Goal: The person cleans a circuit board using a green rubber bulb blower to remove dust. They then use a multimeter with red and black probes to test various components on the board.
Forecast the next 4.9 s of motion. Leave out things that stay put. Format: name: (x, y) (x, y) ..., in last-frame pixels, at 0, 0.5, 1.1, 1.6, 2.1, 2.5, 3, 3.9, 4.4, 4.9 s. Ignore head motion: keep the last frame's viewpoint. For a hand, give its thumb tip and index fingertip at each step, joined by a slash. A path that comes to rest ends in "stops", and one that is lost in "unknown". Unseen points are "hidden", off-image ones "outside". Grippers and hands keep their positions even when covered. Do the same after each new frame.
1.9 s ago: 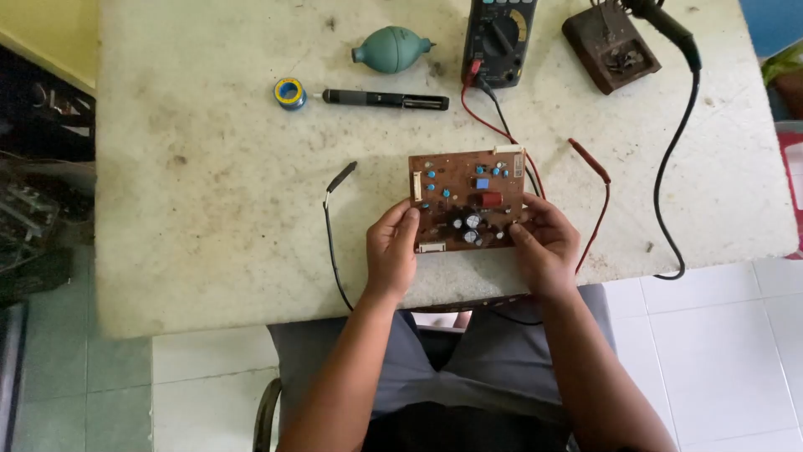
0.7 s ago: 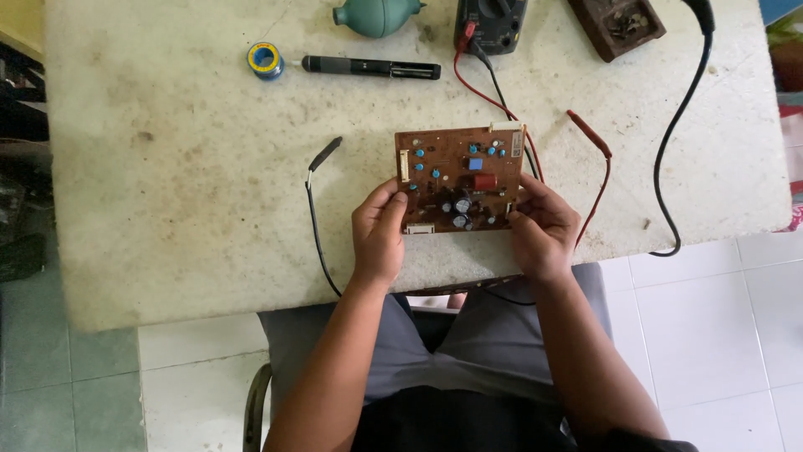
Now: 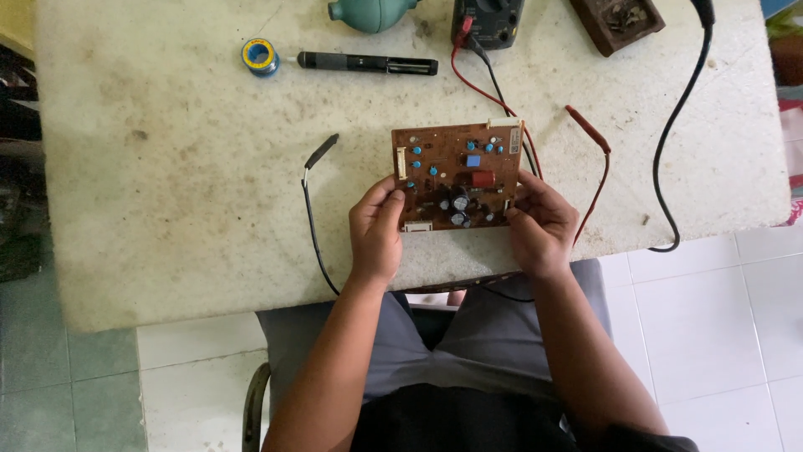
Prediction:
right hand: (502, 211)/(515, 171) (502, 213)/(514, 173) (501, 212)/(513, 170) (504, 214)/(515, 174) (503, 213)/(515, 171) (506, 211)/(516, 173) (519, 203)/(523, 166) (514, 213)/(523, 169) (515, 208)/(525, 170) (518, 196)/(524, 168)

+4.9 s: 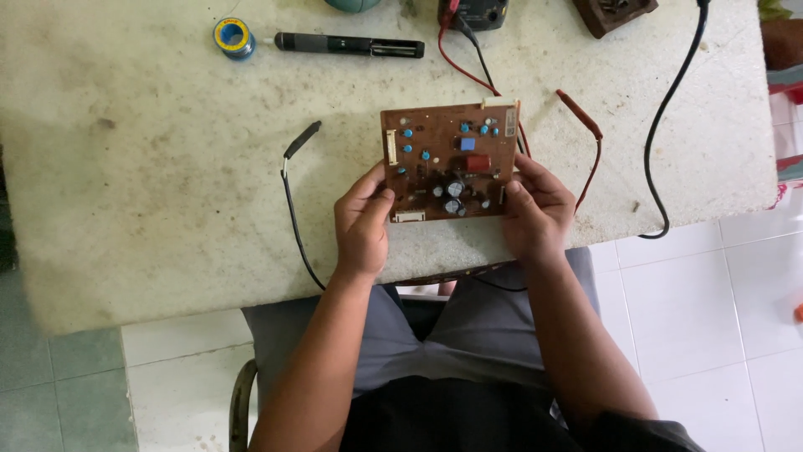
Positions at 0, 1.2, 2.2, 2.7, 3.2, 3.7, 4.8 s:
brown and green circuit board: (449, 162) (463, 189) (461, 184) (456, 177) (451, 173) (454, 170) (434, 182)
left hand: (395, 190)/(400, 152) (409, 190)/(405, 168) (384, 173)/(408, 153) (386, 184)/(394, 158) (392, 200)/(391, 171) (394, 192)/(395, 167) (249, 80)/(239, 54)
right hand: (509, 184)/(515, 156) (511, 186)/(520, 167) (515, 206)/(517, 155) (508, 194)/(511, 166) (503, 179)/(510, 159) (499, 180)/(511, 164) (449, 233)/(462, 188)

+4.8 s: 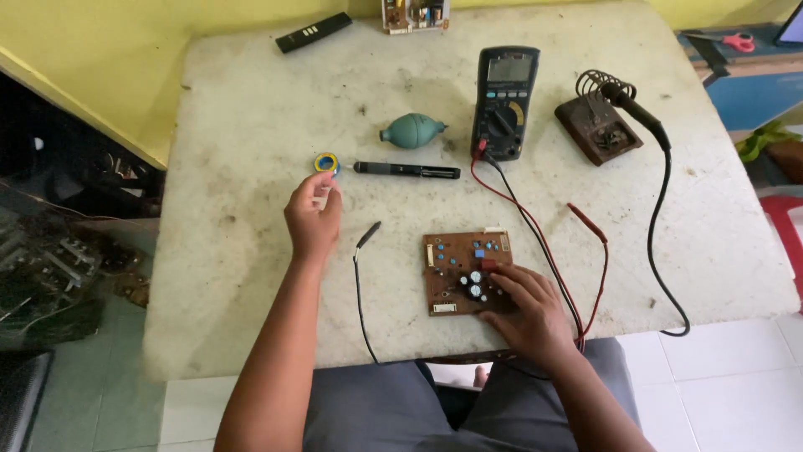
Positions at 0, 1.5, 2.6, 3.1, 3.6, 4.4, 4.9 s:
green rubber bulb blower: (413, 131) (539, 254) (535, 277) (535, 279) (496, 304) (513, 284) (498, 243)
left hand: (334, 193)/(331, 176) (501, 274)/(507, 186) (360, 206)/(357, 216) stops
right hand: (481, 314)/(491, 276) (511, 279)/(545, 219) (501, 272)/(529, 269) (501, 275)/(523, 274) (457, 320)/(488, 285) (472, 297)/(508, 266) (461, 265)/(485, 224)

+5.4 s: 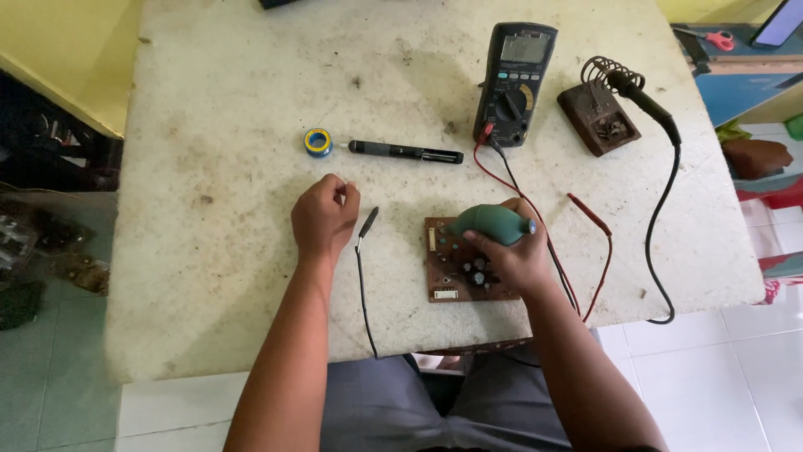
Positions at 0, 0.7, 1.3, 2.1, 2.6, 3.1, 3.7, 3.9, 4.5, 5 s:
green rubber bulb blower: (492, 225) (565, 276) (564, 274) (562, 278) (556, 242) (550, 218) (542, 205) (536, 206) (522, 203) (499, 208)
right hand: (465, 236)/(492, 222) (532, 277)/(573, 272) (536, 276)/(568, 279) (533, 280)/(561, 284) (529, 239)/(550, 243) (521, 220)/(546, 218) (518, 205)/(543, 210) (515, 209)/(541, 216) (502, 207)/(529, 212) (479, 212)/(508, 212)

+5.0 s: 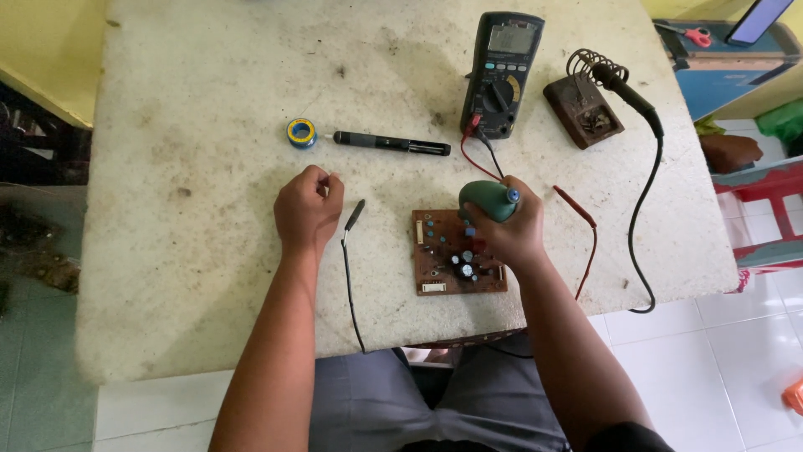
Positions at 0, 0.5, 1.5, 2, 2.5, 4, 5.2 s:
green rubber bulb blower: (487, 201) (457, 197) (441, 198) (458, 210) (457, 214) (461, 208) (463, 210)
right hand: (467, 204)/(496, 205) (442, 205)/(468, 205) (426, 209)/(455, 202) (441, 217)/(464, 214) (439, 221)/(460, 216) (435, 219)/(468, 207) (438, 216)/(457, 210)

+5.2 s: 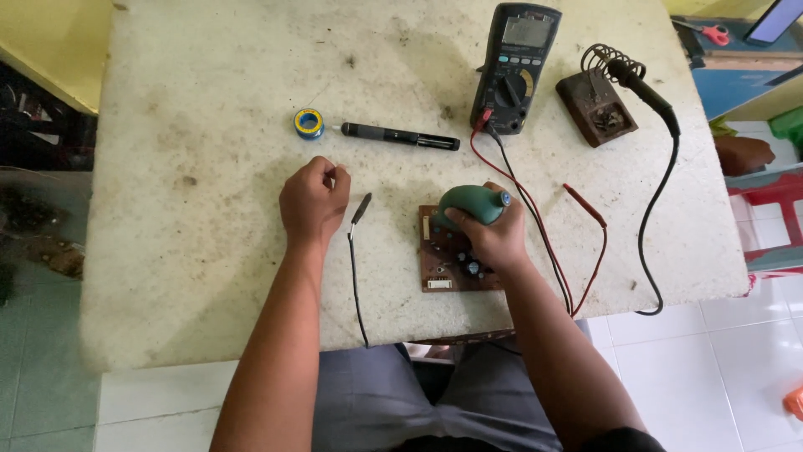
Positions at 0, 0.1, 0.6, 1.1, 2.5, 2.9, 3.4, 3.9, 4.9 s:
green rubber bulb blower: (472, 206) (471, 204) (473, 217) (470, 223) (490, 200) (510, 197) (526, 202) (535, 205) (550, 220)
right hand: (446, 211)/(466, 206) (444, 213)/(466, 203) (448, 225)/(474, 219) (446, 231)/(472, 224) (468, 204)/(497, 201) (489, 202)/(519, 201) (501, 206)/(536, 208) (507, 207)/(543, 209) (522, 221)/(547, 221)

